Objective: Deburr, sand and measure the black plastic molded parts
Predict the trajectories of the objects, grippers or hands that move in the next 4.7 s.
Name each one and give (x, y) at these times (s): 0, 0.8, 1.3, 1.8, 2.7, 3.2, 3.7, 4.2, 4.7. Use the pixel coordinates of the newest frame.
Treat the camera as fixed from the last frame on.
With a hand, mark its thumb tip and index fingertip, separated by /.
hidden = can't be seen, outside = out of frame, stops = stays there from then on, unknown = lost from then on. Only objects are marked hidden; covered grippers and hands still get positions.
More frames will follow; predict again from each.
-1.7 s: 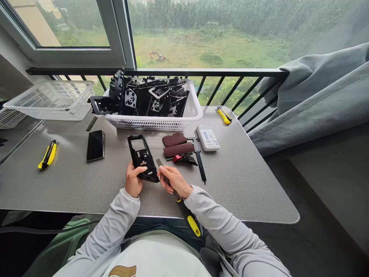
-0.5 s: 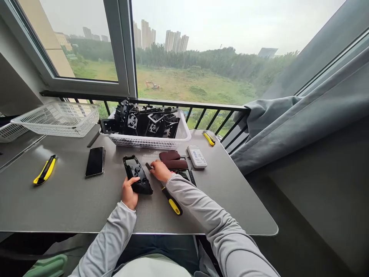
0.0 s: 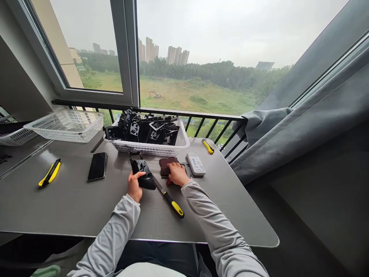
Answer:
black plastic molded part: (142, 173) (150, 172) (152, 173) (151, 174) (149, 173) (150, 173) (154, 175) (156, 171) (165, 155)
folded brown sandpaper: (171, 171) (164, 175) (165, 169) (163, 171) (164, 169) (162, 168) (171, 169) (184, 147) (190, 128)
left hand: (144, 172)/(140, 170) (155, 172)/(150, 168) (156, 174)/(152, 169) (155, 173)/(151, 170) (154, 173)/(151, 169) (154, 171)/(150, 169) (153, 168)/(154, 171) (151, 162)/(152, 168) (161, 143)/(164, 145)
right hand: (171, 174)/(166, 166) (162, 172)/(163, 161) (160, 182)/(161, 165) (159, 187)/(159, 167) (173, 176)/(169, 164) (167, 179)/(158, 172) (164, 175)/(163, 170) (181, 150)/(175, 148) (187, 139)/(181, 136)

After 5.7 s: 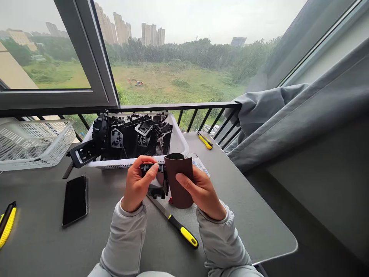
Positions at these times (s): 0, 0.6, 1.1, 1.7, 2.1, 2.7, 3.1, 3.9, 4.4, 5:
black plastic molded part: (157, 179) (162, 184) (157, 190) (154, 182) (161, 187) (160, 177) (161, 174) (166, 166) (166, 166) (163, 166)
folded brown sandpaper: (180, 180) (187, 189) (188, 209) (179, 213) (191, 205) (186, 189) (189, 187) (187, 186) (186, 186) (191, 185)
left hand: (158, 164)/(156, 164) (160, 167)/(159, 167) (150, 163)/(149, 163) (154, 167)/(149, 168) (157, 165)/(156, 163) (160, 161)/(157, 163) (162, 164)/(159, 159) (165, 169)/(171, 152) (164, 169)/(170, 152) (163, 167)/(166, 153)
right hand: (176, 174)/(170, 168) (183, 180)/(177, 178) (187, 206)/(178, 201) (173, 211)/(181, 211) (189, 203)/(179, 198) (180, 175)/(176, 172) (182, 173)/(178, 171) (179, 173)/(172, 172) (180, 174)/(174, 174) (183, 172)/(180, 174)

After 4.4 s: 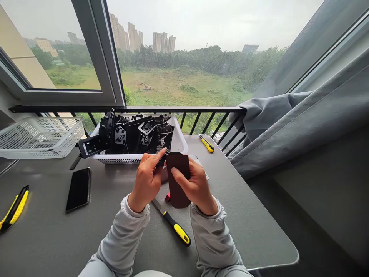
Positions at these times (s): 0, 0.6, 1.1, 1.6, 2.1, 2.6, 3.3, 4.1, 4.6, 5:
black plastic molded part: (162, 160) (159, 160) (155, 180) (157, 179) (159, 176) (160, 175) (161, 170) (164, 173) (164, 173) (161, 183)
folded brown sandpaper: (179, 179) (183, 179) (175, 194) (178, 193) (177, 190) (181, 189) (184, 185) (187, 187) (188, 187) (185, 199)
left hand: (161, 163)/(167, 148) (160, 161)/(164, 149) (158, 156)/(158, 160) (160, 155)/(157, 160) (152, 155)/(155, 156) (149, 159)/(158, 157) (157, 157)/(162, 152) (164, 164)/(169, 158) (161, 161)/(167, 156) (154, 153)/(159, 153)
right hand: (174, 167)/(169, 168) (177, 166)/(175, 168) (172, 190)/(167, 186) (175, 187)/(168, 185) (173, 181)/(168, 181) (177, 179)/(169, 174) (179, 169)/(173, 169) (180, 173)/(172, 174) (181, 173)/(174, 173) (181, 194)/(170, 189)

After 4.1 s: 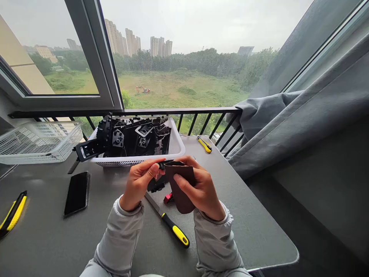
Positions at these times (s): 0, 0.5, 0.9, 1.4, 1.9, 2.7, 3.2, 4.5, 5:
black plastic molded part: (159, 174) (159, 174) (156, 184) (159, 180) (164, 180) (159, 174) (159, 173) (158, 161) (158, 169)
folded brown sandpaper: (182, 187) (182, 187) (179, 199) (177, 195) (186, 194) (180, 189) (178, 186) (177, 192) (176, 190)
left hand: (159, 165)/(165, 159) (156, 162)/(163, 157) (149, 154)/(155, 154) (153, 161)/(159, 158) (154, 169)/(162, 164) (157, 162)/(160, 157) (158, 161)/(162, 156) (158, 159)/(152, 154) (153, 157)/(154, 156)
right hand: (174, 173)/(166, 174) (176, 173)/(169, 173) (174, 194)/(164, 190) (170, 184)/(165, 185) (184, 181)/(173, 177) (176, 173)/(170, 172) (172, 171)/(167, 173) (169, 176)/(167, 181) (168, 172)/(164, 176)

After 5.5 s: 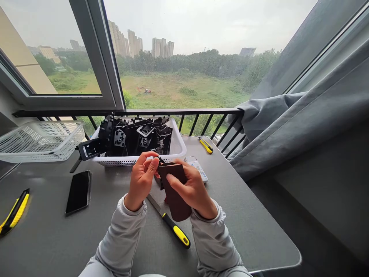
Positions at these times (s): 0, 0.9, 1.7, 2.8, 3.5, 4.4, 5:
black plastic molded part: (160, 164) (159, 160) (165, 156) (165, 152) (162, 155) (164, 156) (160, 153)
left hand: (159, 158)/(158, 158) (153, 154)/(148, 152) (152, 156)/(141, 153) (158, 163)/(150, 157) (151, 155)/(139, 152) (150, 154)/(147, 160) (159, 162)/(160, 163)
right hand: (168, 172)/(163, 175) (170, 172)/(172, 178) (174, 171)/(171, 172) (168, 171)/(171, 177) (175, 168)/(173, 170) (167, 171)/(169, 175) (169, 167)/(167, 170)

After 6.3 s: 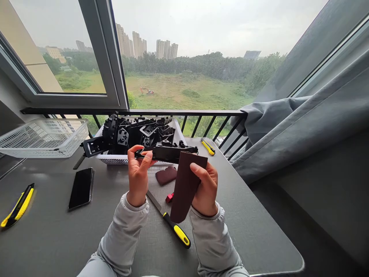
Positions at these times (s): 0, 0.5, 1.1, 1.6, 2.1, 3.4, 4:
black plastic molded part: (167, 154) (168, 153) (159, 154) (159, 154) (164, 156) stops
folded brown sandpaper: (187, 185) (187, 187) (177, 192) (177, 193) (181, 190) stops
left hand: (152, 152)/(141, 148) (153, 156)/(148, 147) (158, 163)/(159, 156) (159, 162)/(161, 157) (159, 157)/(152, 153) (160, 159)/(146, 142) (157, 158)/(148, 138)
right hand: (190, 163)/(187, 164) (187, 165)/(184, 166) (170, 171)/(173, 177) (170, 171)/(174, 178) (176, 167)/(176, 171) (183, 167)/(178, 166) (181, 167)/(178, 165)

